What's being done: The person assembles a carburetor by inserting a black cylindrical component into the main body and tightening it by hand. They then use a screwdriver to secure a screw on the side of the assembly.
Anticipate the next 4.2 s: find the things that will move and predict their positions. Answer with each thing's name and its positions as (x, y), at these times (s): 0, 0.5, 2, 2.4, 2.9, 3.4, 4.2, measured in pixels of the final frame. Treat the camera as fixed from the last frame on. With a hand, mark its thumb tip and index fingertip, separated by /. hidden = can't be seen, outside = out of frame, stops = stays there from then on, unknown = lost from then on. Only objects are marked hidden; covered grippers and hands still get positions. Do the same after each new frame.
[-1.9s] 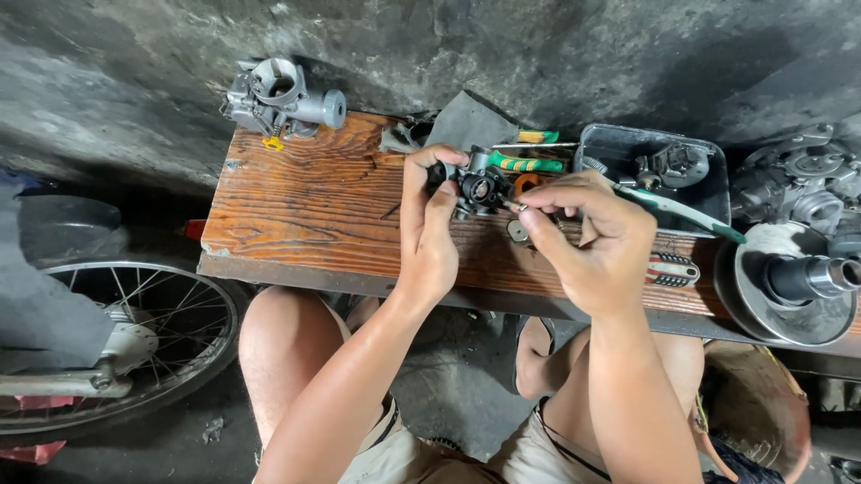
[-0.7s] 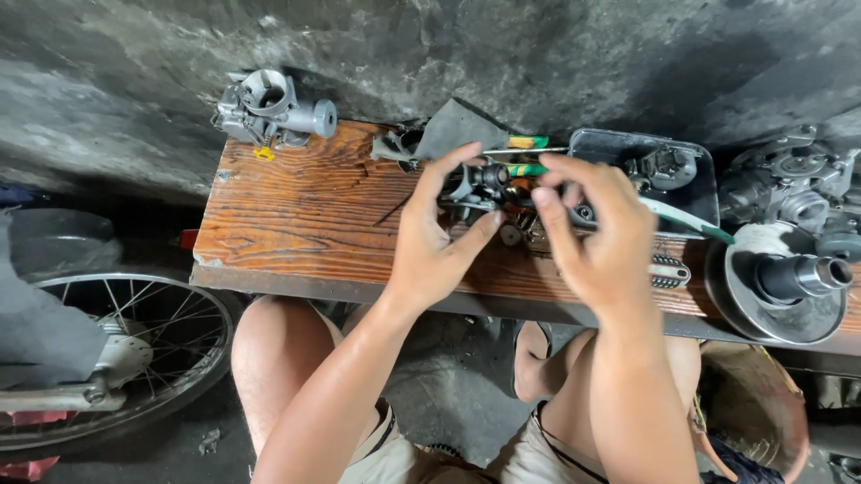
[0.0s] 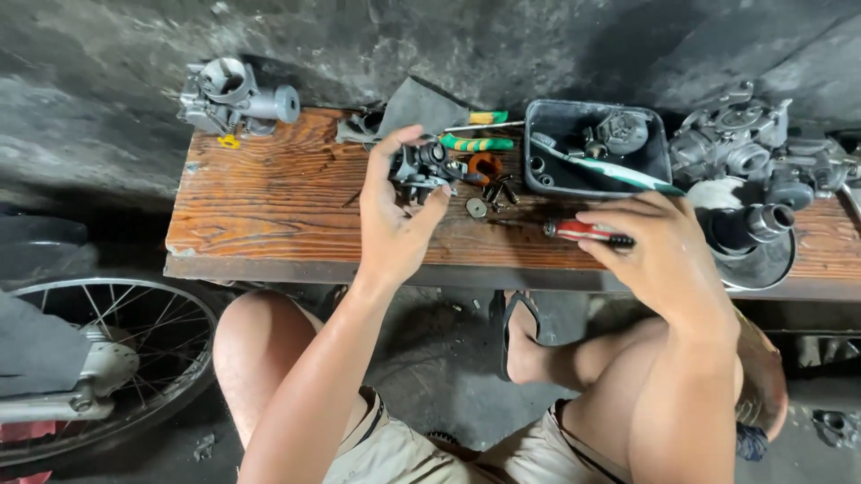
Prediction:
screwdriver with stars-and-stripes handle: (570, 230) (559, 220) (531, 209) (524, 205) stops
left hand: (446, 193)/(418, 134) (446, 200)/(433, 138) (429, 205)/(433, 147) stops
right hand: (585, 249)/(583, 223) (579, 243)/(578, 207) (534, 245)/(550, 196) (530, 232)/(545, 199) (519, 244)/(529, 203) (546, 208)/(539, 210) (525, 238)/(539, 206)

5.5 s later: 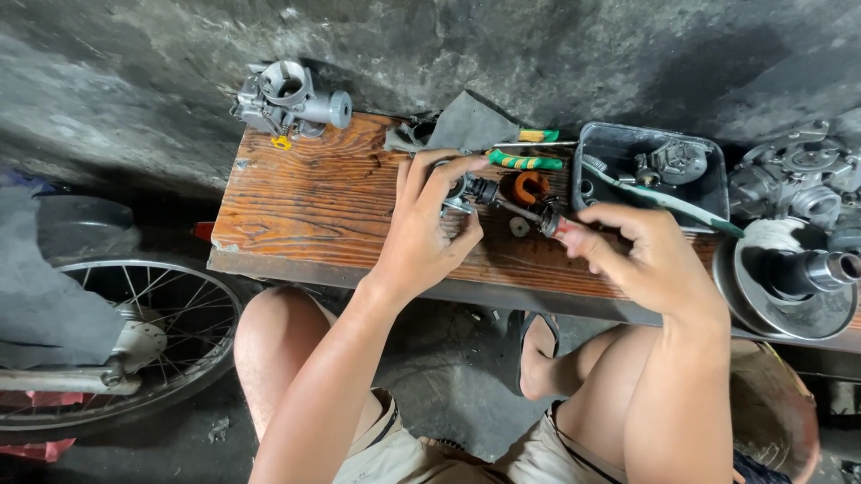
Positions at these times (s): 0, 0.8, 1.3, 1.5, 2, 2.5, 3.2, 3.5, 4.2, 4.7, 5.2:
left hand: (468, 220)/(482, 161) (469, 216)/(465, 143) (474, 218)/(455, 133) (474, 221)/(456, 135) (472, 218)/(460, 140) (473, 220)/(461, 140) (473, 221)/(463, 143) (472, 223)/(465, 144) (474, 223)/(467, 146) (475, 224)/(472, 148) (475, 223)/(477, 150)
right hand: (572, 240)/(567, 232) (564, 264)/(576, 216) (586, 232)/(582, 237) (568, 257)/(589, 226) (569, 259)/(569, 222) (575, 243)/(570, 227) (587, 237)/(578, 238) (586, 231)/(576, 242) (572, 244)/(567, 223) (577, 252)/(569, 242) (568, 259)/(568, 232)

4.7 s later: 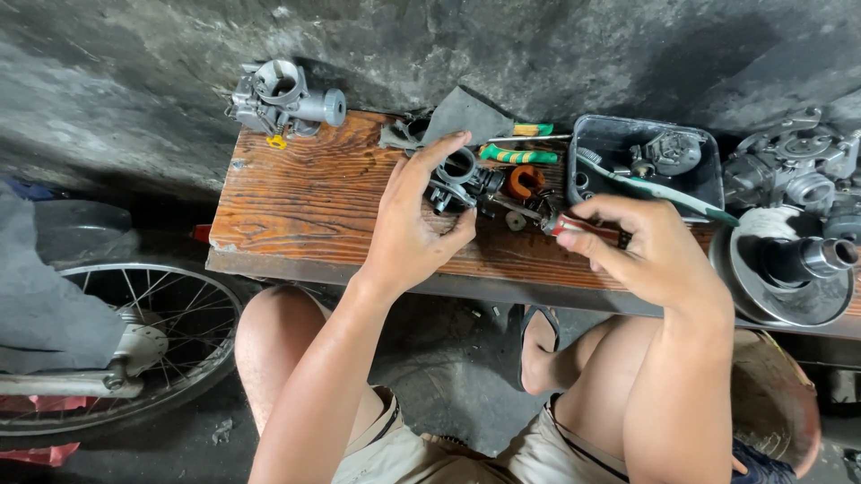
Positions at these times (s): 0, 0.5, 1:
right hand: (571, 241)/(564, 232) (562, 248)/(563, 222) (567, 245)/(573, 270)

